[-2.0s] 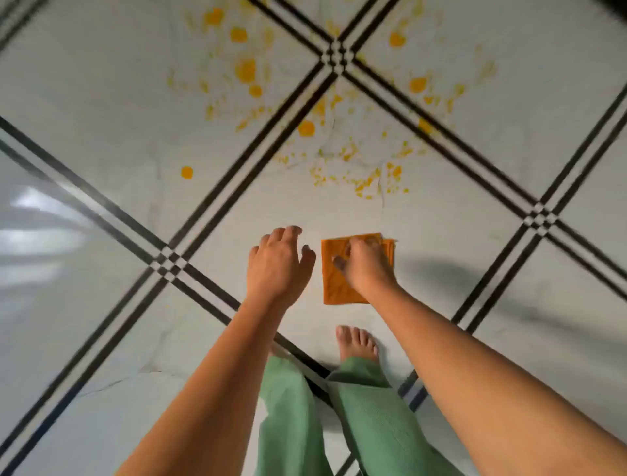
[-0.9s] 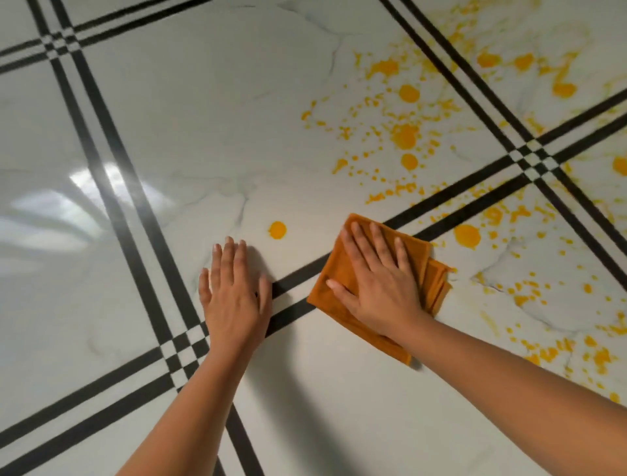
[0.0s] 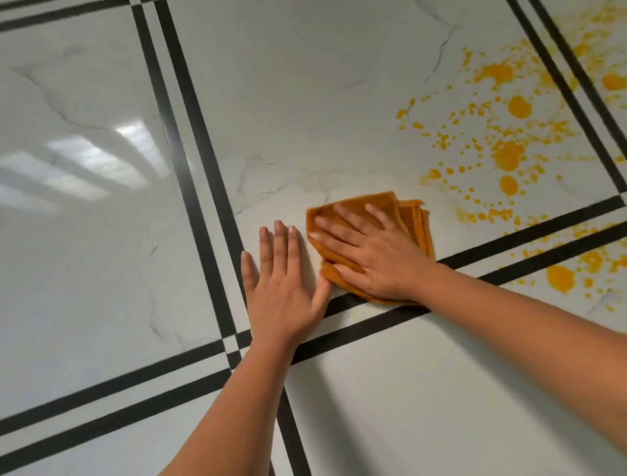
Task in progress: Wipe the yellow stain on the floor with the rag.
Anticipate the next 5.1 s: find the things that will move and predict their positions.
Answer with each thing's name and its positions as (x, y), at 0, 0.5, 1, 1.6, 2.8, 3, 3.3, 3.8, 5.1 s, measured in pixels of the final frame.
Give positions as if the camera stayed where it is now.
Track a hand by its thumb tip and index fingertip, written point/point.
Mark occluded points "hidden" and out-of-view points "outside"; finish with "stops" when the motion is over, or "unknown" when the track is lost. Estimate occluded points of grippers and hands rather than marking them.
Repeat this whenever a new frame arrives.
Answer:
orange rag: (370, 247) (406, 276) (397, 263) (487, 296) (621, 333) outside outside outside outside
left hand: (318, 269)/(287, 227) (315, 295)/(283, 251) (331, 321)/(307, 270) (395, 329)/(384, 272) (530, 361)/(504, 304) (543, 377)/(518, 317) (562, 380)/(535, 321) (604, 418)/(574, 353) (607, 448)/(583, 381)
right hand: (334, 265)/(316, 229) (366, 295)/(351, 246) (351, 256)/(369, 213) (457, 318)/(432, 284) (580, 336)/(565, 290) (616, 406)/(590, 361) (623, 467)/(596, 418) outside outside

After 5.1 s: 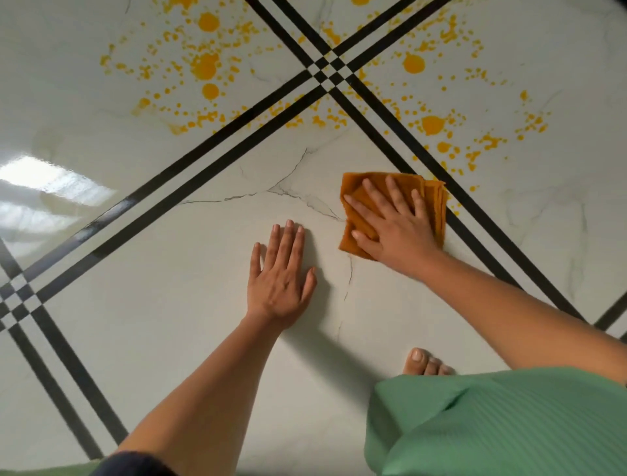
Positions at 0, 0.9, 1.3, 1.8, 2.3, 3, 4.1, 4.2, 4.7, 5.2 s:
orange rag: (394, 217) (404, 179) (402, 178) (422, 143) (441, 150) (464, 147) (533, 97) (518, 122) (515, 78) (474, 67)
left hand: (312, 266)/(296, 225) (339, 205)/(317, 165) (442, 168)/(398, 141) (464, 135)/(426, 110) (459, 181)/(478, 149) (479, 186)/(501, 151) (547, 137)/(570, 101) (518, 162)/(555, 136) (533, 116)/(547, 81) (503, 93)/(508, 54)
right hand: (355, 230)/(351, 190) (396, 164)/(400, 136) (490, 160)/(493, 145) (512, 162)/(530, 140) (522, 166)/(553, 158) (563, 149)/(586, 140) (571, 149)/(592, 142) (571, 149)/(592, 142) (570, 149)/(588, 144) (541, 113)/(559, 105)

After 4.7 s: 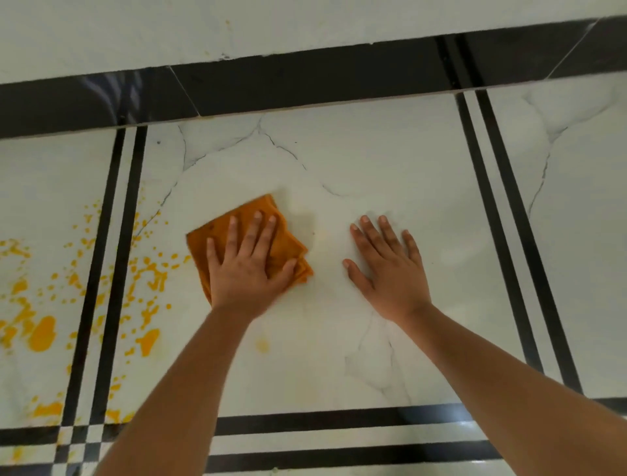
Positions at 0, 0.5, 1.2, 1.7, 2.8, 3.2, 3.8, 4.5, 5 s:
orange rag: (247, 253) (206, 287) (219, 334) (163, 440) outside outside (134, 460) (118, 430) (128, 300)
left hand: (295, 263)/(274, 221) (252, 283)/(220, 243) (157, 420)/(125, 378) outside outside outside outside outside/(73, 435) (90, 413)/(74, 380)
right hand: (349, 259)/(356, 228) (293, 284)/(302, 243) (204, 304)/(219, 287) outside/(119, 397) outside outside outside/(66, 472) (76, 466)/(81, 395) (89, 319)/(99, 272)

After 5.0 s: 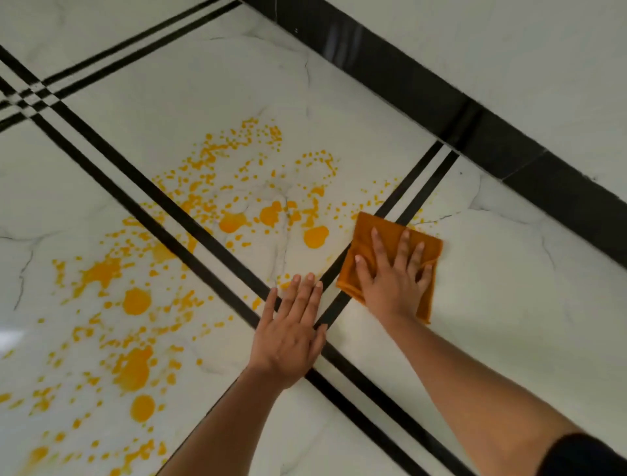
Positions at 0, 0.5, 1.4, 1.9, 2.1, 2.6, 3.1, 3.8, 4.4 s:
orange rag: (390, 267) (422, 274) (428, 217) (423, 200) (410, 250) (360, 278) (325, 369) (308, 392) (247, 452)
left hand: (323, 322)/(313, 286) (362, 282)/(342, 254) (390, 251)/(370, 223) (390, 252)/(369, 223) (373, 279)/(345, 250) (303, 369)/(269, 338) (270, 435)/(232, 389) (349, 384)/(323, 338) (283, 444)/(261, 389)
right hand: (358, 257)/(379, 230) (389, 274)/(399, 240) (396, 214)/(406, 183) (396, 201)/(399, 171) (380, 255)/(380, 223) (331, 292)/(323, 254) (290, 401)/(280, 352) (352, 350)/(347, 314) (314, 389)/(308, 344)

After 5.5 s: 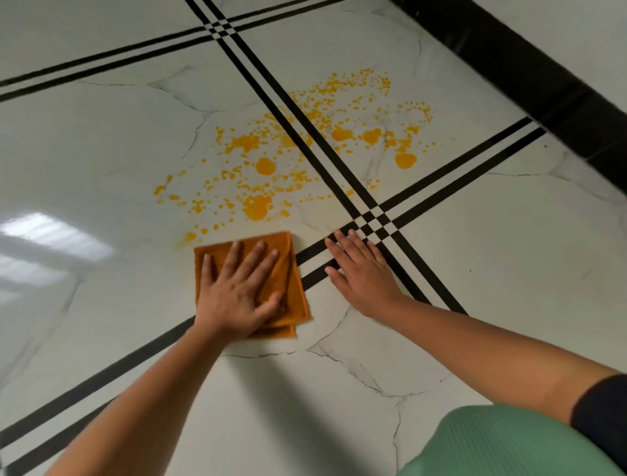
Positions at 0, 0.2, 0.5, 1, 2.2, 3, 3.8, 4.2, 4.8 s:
orange rag: (251, 286) (254, 285) (230, 275) (267, 303) (380, 255) (455, 230) (465, 153) (471, 170) (460, 186)
left hand: (279, 289)/(272, 245) (285, 289)/(274, 244) (260, 272)/(244, 233) (293, 306)/(288, 262) (412, 262)/(398, 222) (480, 242)/(484, 207) (489, 164)/(480, 137) (491, 183)/(488, 155) (483, 201)/(479, 171)
right hand: (330, 266)/(329, 238) (330, 266)/(328, 237) (328, 267)/(328, 237) (371, 255)/(380, 226) (455, 261)/(456, 237) (524, 213)/(526, 202) (520, 182)/(525, 172) stops

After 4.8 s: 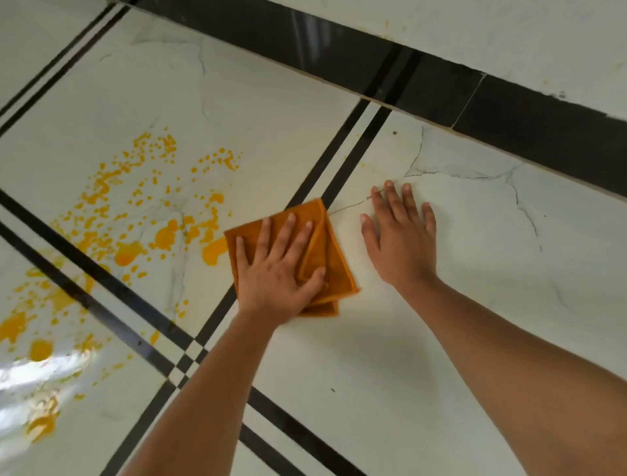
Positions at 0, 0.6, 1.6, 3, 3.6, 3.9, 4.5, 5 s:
orange rag: (290, 260) (261, 387) hidden hidden outside (130, 136) (158, 181) (165, 205)
left hand: (325, 268)/(311, 222) (287, 429)/(249, 358) unknown
right hand: (365, 216)/(378, 190) (283, 357)/(295, 365) unknown

